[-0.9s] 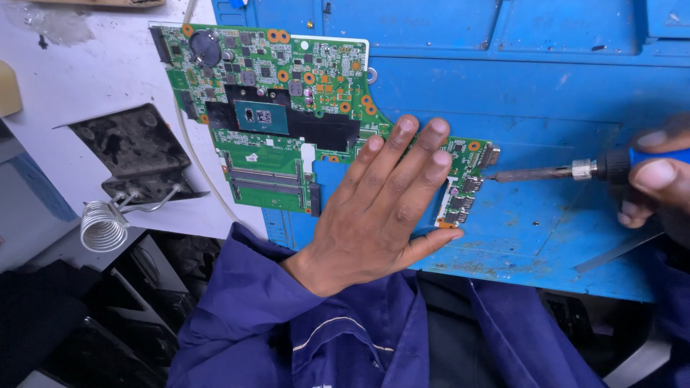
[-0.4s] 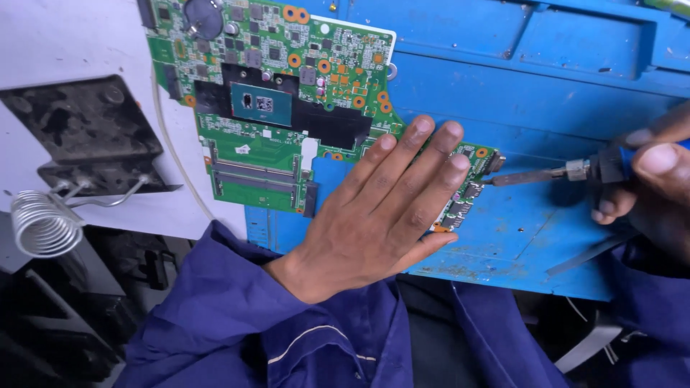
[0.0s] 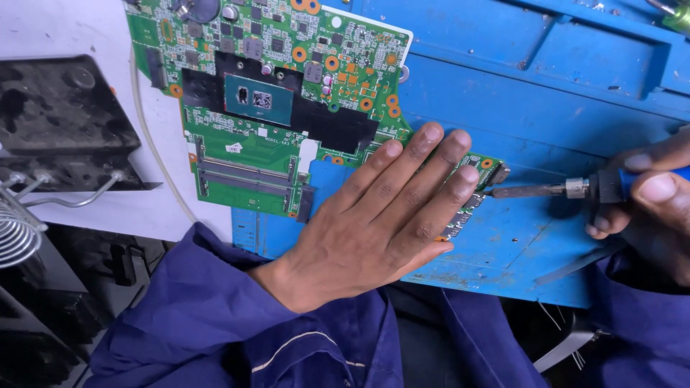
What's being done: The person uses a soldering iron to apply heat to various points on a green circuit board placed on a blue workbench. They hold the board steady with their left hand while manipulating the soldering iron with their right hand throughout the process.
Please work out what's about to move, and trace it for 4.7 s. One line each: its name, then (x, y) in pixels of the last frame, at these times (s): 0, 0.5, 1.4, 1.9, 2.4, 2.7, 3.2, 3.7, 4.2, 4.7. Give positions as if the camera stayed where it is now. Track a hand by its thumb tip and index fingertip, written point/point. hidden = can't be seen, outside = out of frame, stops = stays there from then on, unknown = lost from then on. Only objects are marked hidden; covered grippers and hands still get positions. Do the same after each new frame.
soldering iron with blue and grey handle: (631, 184) (630, 187) (635, 189) (634, 187) (632, 186) (632, 184) outside outside outside outside
metal tweezers: (580, 264) (580, 264) (580, 264) (580, 264) (580, 264) (580, 264) (580, 264) (593, 251) (479, 251) (478, 270)
left hand: (465, 230)/(470, 177) (468, 227)/(470, 178) (452, 228)/(465, 176) (459, 211)/(465, 175) (470, 218)/(468, 176) (467, 226)/(470, 176) (577, 319)/(552, 319) (595, 293)/(574, 312) (441, 305)/(484, 285) (482, 335)/(483, 308)
right hand: (650, 181)/(637, 159) (647, 185)/(636, 164) (651, 190)/(637, 172) (646, 186)/(635, 169) (644, 186)/(634, 169) (643, 185)/(638, 166) (631, 170)/(662, 177) (625, 179)/(665, 191) (634, 180)/(664, 194) (628, 177)/(657, 193)

